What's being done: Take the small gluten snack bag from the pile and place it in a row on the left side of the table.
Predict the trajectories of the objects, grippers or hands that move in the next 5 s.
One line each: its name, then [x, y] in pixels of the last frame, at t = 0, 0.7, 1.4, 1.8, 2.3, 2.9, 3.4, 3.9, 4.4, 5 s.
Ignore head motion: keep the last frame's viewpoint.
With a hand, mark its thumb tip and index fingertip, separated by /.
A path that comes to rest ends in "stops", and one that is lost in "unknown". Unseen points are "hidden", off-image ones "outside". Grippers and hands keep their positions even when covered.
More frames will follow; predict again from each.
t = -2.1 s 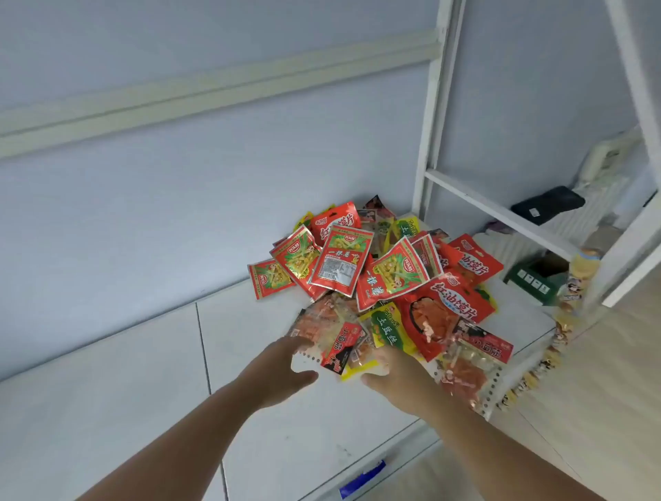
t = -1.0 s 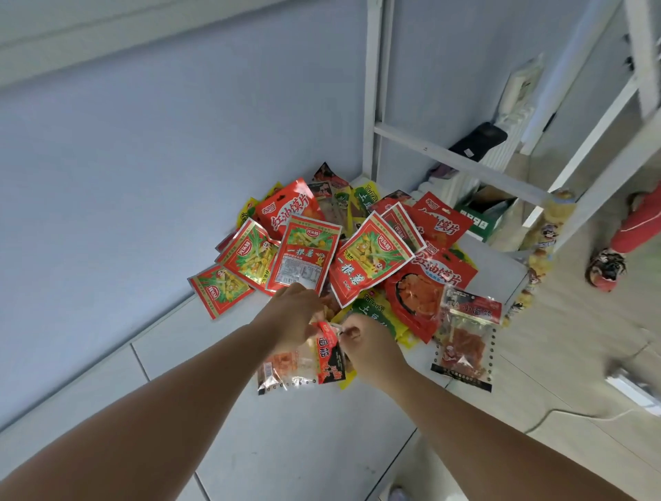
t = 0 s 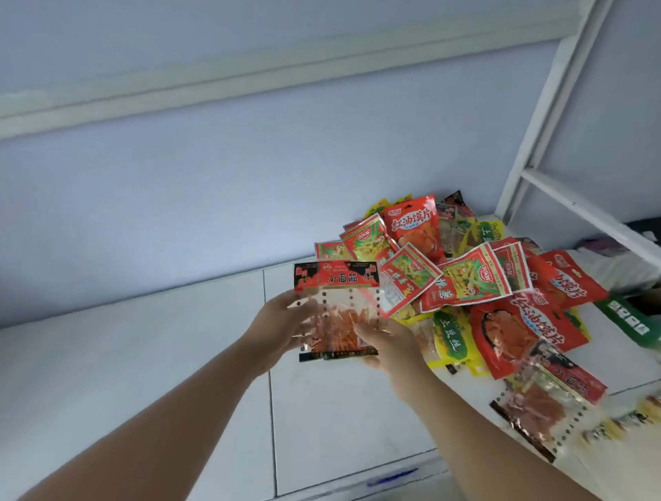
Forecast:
clear gluten snack bag with red-black header: [310, 310] [90, 391] [11, 389] [6, 365] outside outside [13, 312] outside outside outside
clear gluten snack bag with red-black header: [348, 310] [145, 386] [70, 384] [62, 378] outside outside outside outside outside outside
left hand: [320, 304]/[322, 297] [86, 389]/[94, 381] outside outside outside outside outside/[2, 333] outside outside [43, 324]/[59, 314]
right hand: [355, 326]/[362, 325] [173, 399]/[184, 398] [113, 390]/[116, 389] [101, 388]/[103, 387] [27, 387]/[32, 388] [1, 378]/[13, 378] [7, 355]/[14, 361] [3, 350]/[39, 341] [8, 347]/[40, 338] [75, 349]/[108, 335]

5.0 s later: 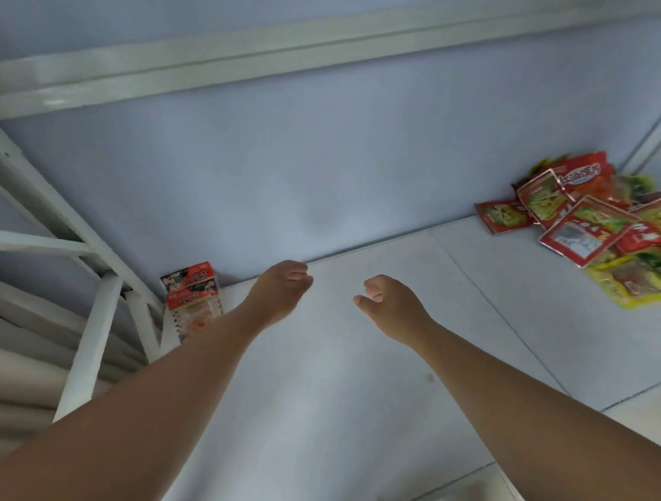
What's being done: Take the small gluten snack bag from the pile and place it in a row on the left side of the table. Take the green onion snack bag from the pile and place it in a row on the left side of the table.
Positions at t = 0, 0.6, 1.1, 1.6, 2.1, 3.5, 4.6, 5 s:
red and green onion snack bag: [642, 229] [642, 229] [642, 229] [642, 229] [642, 229] [637, 137] [397, 219] [369, 253]
red and green onion snack bag: hidden outside outside outside outside outside [469, 241] [431, 260]
left hand: [308, 276]/[306, 268] [557, 293]/[549, 287] [625, 295]/[615, 290] outside outside/[654, 204] [632, 117]/[628, 122] [381, 201]/[380, 208] [351, 238]/[356, 241]
right hand: [357, 297]/[366, 285] [620, 334]/[612, 324] outside outside outside outside [478, 203]/[476, 214] [437, 222]/[438, 231]

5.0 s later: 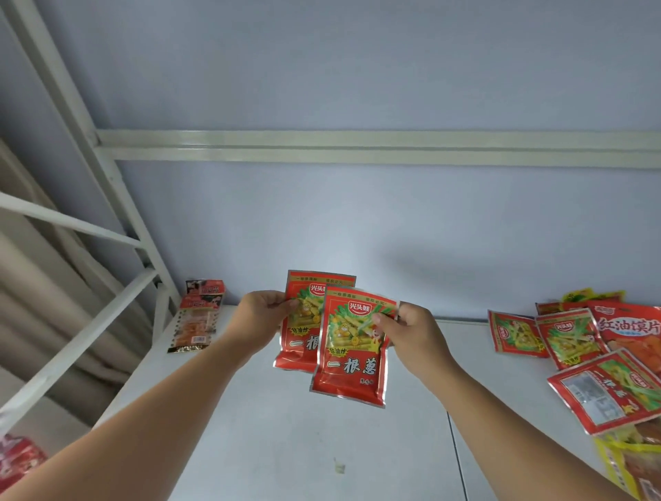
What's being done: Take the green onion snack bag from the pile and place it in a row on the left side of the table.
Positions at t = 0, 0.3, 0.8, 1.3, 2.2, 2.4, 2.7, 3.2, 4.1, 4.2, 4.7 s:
red and green onion snack bag: [310, 319] [283, 339] [247, 318] [246, 297] [248, 287] stops
red and green onion snack bag: [353, 346] [327, 361] [271, 349] [241, 336] [240, 321] stops
left hand: [296, 301]/[298, 305] [267, 321]/[273, 328] [233, 307]/[236, 311] [226, 300]/[230, 305] [221, 284]/[226, 283] [238, 290]/[241, 286] [278, 298]/[282, 293] [432, 365]/[435, 359] [574, 390]/[591, 401] [566, 386]/[578, 392] [569, 360]/[569, 358]
right hand: [374, 313]/[373, 322] [344, 327]/[344, 331] [287, 321]/[286, 326] [256, 311]/[256, 317] [267, 303]/[278, 301] [274, 310]/[283, 308] [305, 323]/[316, 321] [473, 412]/[479, 409] outside outside/[660, 466] [640, 406]/outside

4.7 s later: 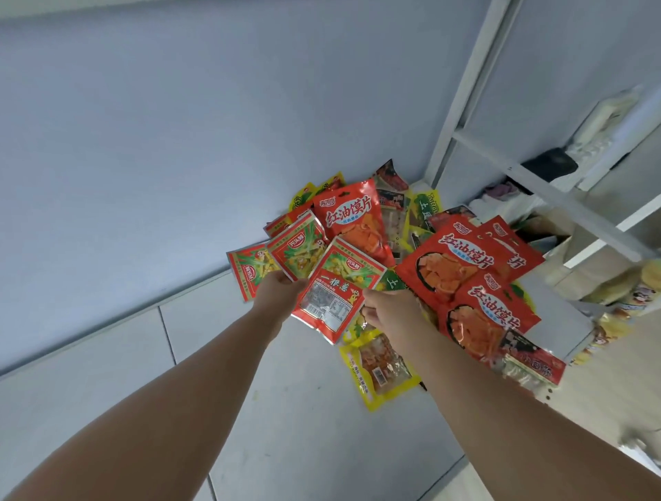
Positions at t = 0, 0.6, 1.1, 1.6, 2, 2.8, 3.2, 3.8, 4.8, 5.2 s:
red and green onion snack bag: [299, 248] [266, 248] [131, 312] outside outside outside outside outside stops
red and green onion snack bag: [339, 289] [308, 271] [214, 321] outside outside outside outside outside outside outside
left hand: [306, 279]/[307, 276] [256, 266]/[262, 273] [103, 322]/[115, 326] outside outside outside outside outside outside outside
right hand: [364, 299]/[376, 309] [323, 270]/[317, 271] [229, 305]/[218, 307] [34, 479]/[34, 486] outside outside outside outside outside outside

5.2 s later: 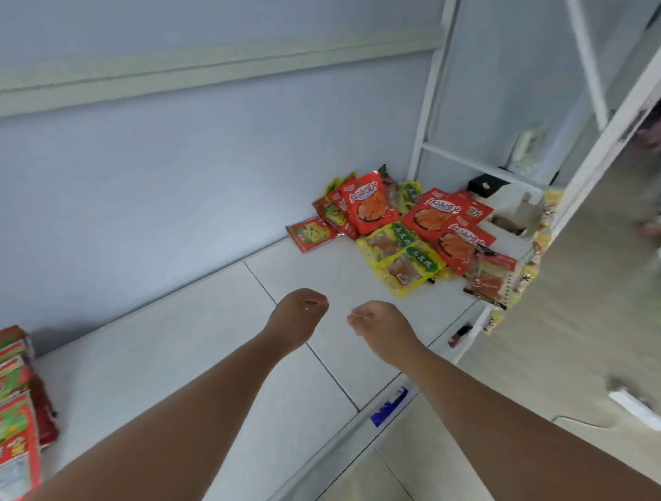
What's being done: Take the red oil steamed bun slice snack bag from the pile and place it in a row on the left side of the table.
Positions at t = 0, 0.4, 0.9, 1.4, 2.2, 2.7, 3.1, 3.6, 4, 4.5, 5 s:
red steamed bun slice snack bag: [435, 214] [435, 214] [435, 214] [435, 214] [422, 213] [401, 175] [359, 164] [257, 222] [119, 340] [38, 429] [9, 453]
red steamed bun slice snack bag: [461, 245] [461, 245] [461, 245] [461, 245] [455, 235] [457, 196] [434, 176] [331, 231] [204, 350] [132, 400] [74, 459]
left hand: [325, 303]/[326, 304] [420, 286]/[421, 287] [453, 243]/[452, 243] [447, 228]/[433, 219] [410, 206]/[407, 210] [390, 171]/[387, 171] [352, 164]/[349, 164] [248, 229]/[248, 228] [79, 373]/[95, 370] outside outside
right hand: [350, 316]/[352, 318] [442, 303]/[441, 307] [503, 280]/[499, 286] [512, 250]/[518, 253] [475, 222]/[475, 224] [476, 177]/[474, 181] [448, 153]/[444, 155] [336, 196]/[339, 193] [202, 295]/[206, 294] [122, 345]/[127, 345] [60, 401]/[69, 401]

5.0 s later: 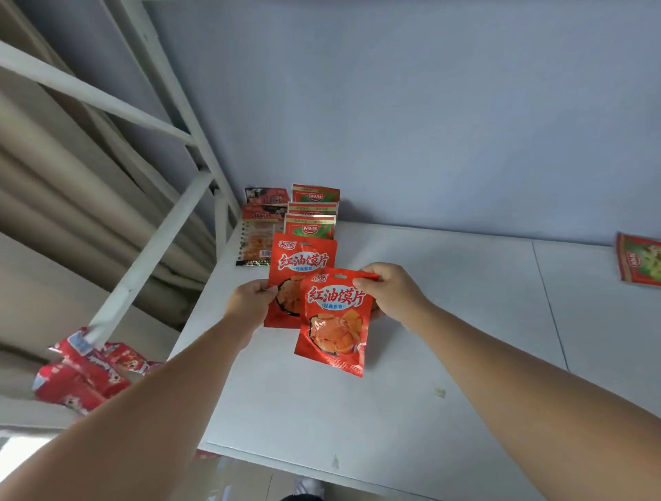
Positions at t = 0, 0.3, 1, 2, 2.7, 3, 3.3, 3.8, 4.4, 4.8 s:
red steamed bun slice snack bag: [299, 277] [303, 274] [358, 223] [388, 216] [385, 213] [385, 213] [385, 213] [385, 213] hidden hidden
red steamed bun slice snack bag: [336, 320] [297, 332] [350, 281] [381, 259] [380, 251] [380, 251] [380, 251] [380, 251] hidden hidden
left hand: [272, 285]/[280, 287] [263, 284]/[269, 288] [311, 242]/[320, 241] [354, 223]/[359, 228] [366, 238]/[370, 230] [429, 270]/[437, 265] [568, 328]/[573, 313] outside outside outside
right hand: [353, 277]/[355, 279] [312, 282]/[313, 284] [371, 236]/[372, 238] [400, 217]/[402, 214] [424, 249]/[430, 247] [483, 300]/[493, 300] [629, 377]/[634, 369] outside outside outside

